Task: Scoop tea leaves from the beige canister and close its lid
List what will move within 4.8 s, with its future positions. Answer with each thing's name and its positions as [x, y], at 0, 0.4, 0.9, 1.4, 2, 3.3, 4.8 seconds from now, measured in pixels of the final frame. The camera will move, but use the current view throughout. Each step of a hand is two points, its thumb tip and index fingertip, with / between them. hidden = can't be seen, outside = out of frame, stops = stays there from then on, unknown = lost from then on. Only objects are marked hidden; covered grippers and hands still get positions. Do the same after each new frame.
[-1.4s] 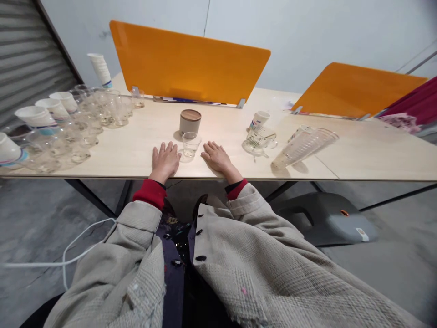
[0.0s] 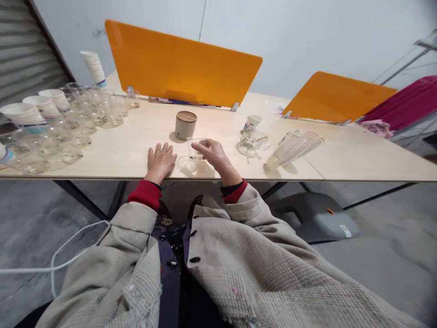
clear plastic cup: [196, 149] [199, 143] [204, 142] [209, 143] [187, 150] [183, 152] [183, 154]
left hand: [175, 153]/[172, 146] [175, 154]/[173, 146] [175, 154]/[173, 146] [175, 154]/[173, 147] [175, 155]/[173, 148] [170, 156]/[171, 154] [47, 165]/[14, 161]
right hand: [190, 142]/[200, 147] [197, 143]/[199, 134] [200, 143]/[205, 133] [208, 141]/[213, 135] [184, 152]/[188, 144] [179, 156]/[184, 145] [180, 157]/[185, 147]

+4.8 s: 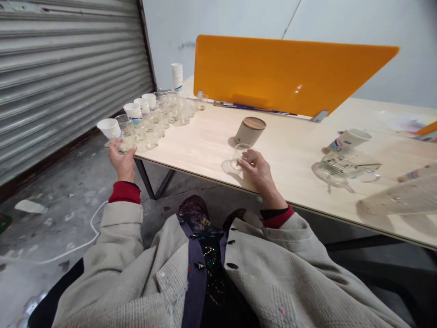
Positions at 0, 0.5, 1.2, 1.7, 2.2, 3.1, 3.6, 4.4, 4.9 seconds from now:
clear plastic cup: [241, 158] [241, 157] [218, 165] [205, 174] [206, 174] [219, 157] [210, 149] [186, 126] [177, 121]
clear plastic cup: [126, 139] [131, 149] [170, 156] [190, 160] [193, 160] [132, 141] stops
left hand: [136, 145]/[121, 138] [143, 152]/[121, 141] [175, 163]/[164, 142] [185, 167]/[187, 146] [189, 166]/[187, 145] [140, 148]/[125, 141] [140, 148]/[117, 135] [204, 217]/[206, 209] [202, 215]/[206, 208]
right hand: [237, 161]/[243, 151] [236, 161]/[243, 151] [213, 177]/[216, 156] [199, 190]/[201, 164] [199, 189]/[201, 164] [215, 162]/[220, 149] [206, 153]/[211, 142] [182, 129]/[190, 122] [175, 125]/[182, 122]

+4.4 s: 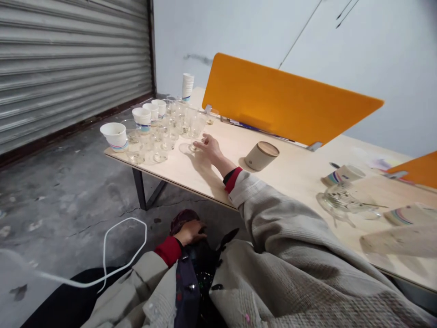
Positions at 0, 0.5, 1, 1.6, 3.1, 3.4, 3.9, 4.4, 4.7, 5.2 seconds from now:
clear plastic cup: [197, 138] [187, 132] [188, 132] hidden hidden hidden hidden hidden hidden hidden
clear plastic cup: hidden hidden hidden hidden outside outside outside [260, 164] [258, 165] [257, 162]
left hand: [205, 238]/[207, 229] [203, 235]/[206, 227] [201, 233]/[204, 225] [236, 215]/[237, 208] [245, 177]/[237, 166] stops
right hand: [192, 142]/[200, 135] [185, 137]/[191, 134] [187, 141]/[195, 135] [279, 195]/[282, 184] outside/[432, 222] outside outside/[410, 193] [264, 165]/[257, 166] [260, 164]/[254, 163] [272, 142]/[281, 137]

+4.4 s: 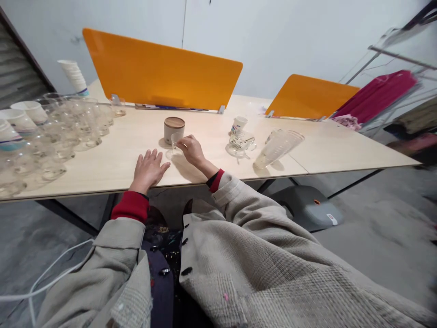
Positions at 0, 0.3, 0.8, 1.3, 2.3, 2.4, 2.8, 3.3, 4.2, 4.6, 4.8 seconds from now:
beige canister: [174, 130] [174, 130] [174, 130] [173, 133] [181, 164] stops
round wooden lid: [174, 122] [174, 122] [174, 122] [174, 122] [182, 151] stops
right hand: [177, 144]/[174, 147] [174, 144]/[171, 145] [176, 122]/[185, 115] [169, 125]/[178, 114] [174, 159]/[183, 140] [174, 158]/[183, 141] [200, 146]/[203, 139] [193, 155]/[190, 149] [194, 160]/[196, 155] stops

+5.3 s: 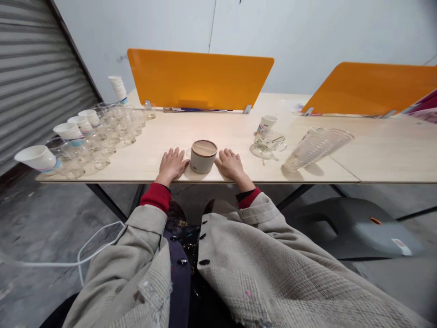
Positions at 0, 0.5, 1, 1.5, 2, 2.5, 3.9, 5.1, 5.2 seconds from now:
round wooden lid: [204, 148] [204, 148] [201, 148] [199, 149] [231, 138] [248, 149] stops
long gold spoon: [274, 140] [274, 140] [274, 140] [274, 140] [274, 140] [276, 137] [223, 155] [219, 164] [219, 164]
left hand: [187, 159]/[183, 152] [188, 159]/[184, 152] [194, 170]/[190, 151] [204, 169]/[194, 147] [206, 169]/[196, 149] [205, 168]/[193, 147] [210, 175]/[201, 148] stops
right hand: [216, 159]/[219, 154] [218, 155]/[219, 150] [191, 152]/[202, 136] [189, 153]/[198, 140] [224, 138]/[230, 133] [260, 141]/[271, 138] [235, 158]/[224, 160] [224, 164]/[217, 168] [225, 164]/[218, 167]

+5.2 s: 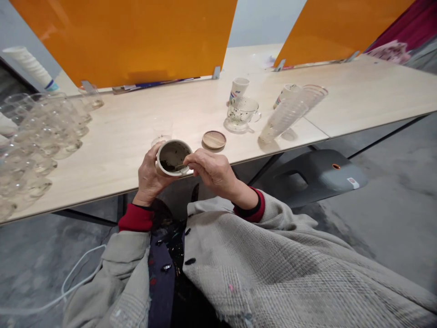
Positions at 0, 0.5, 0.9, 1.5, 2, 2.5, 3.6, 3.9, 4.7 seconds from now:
beige canister: [175, 159] [174, 159] [168, 153] [175, 159] [173, 161] [173, 159] [164, 154] stops
long gold spoon: [181, 167] [180, 167] [178, 152] [176, 158] [182, 164] [187, 157] [182, 129] [172, 112] [251, 96]
left hand: [184, 173]/[161, 144] [184, 172]/[162, 144] [178, 168]/[155, 143] [182, 171]/[162, 145] [183, 174]/[161, 145] [183, 172]/[158, 144] [174, 167]/[152, 144] [174, 167]/[151, 144] [172, 164]/[151, 144]
right hand: [189, 163]/[183, 168] [191, 160]/[185, 166] [208, 134]/[204, 141] [187, 155]/[183, 161] [186, 159]/[179, 164] [202, 141]/[197, 150] [215, 117]/[210, 125] [191, 105]/[187, 111] [275, 87]/[267, 98]

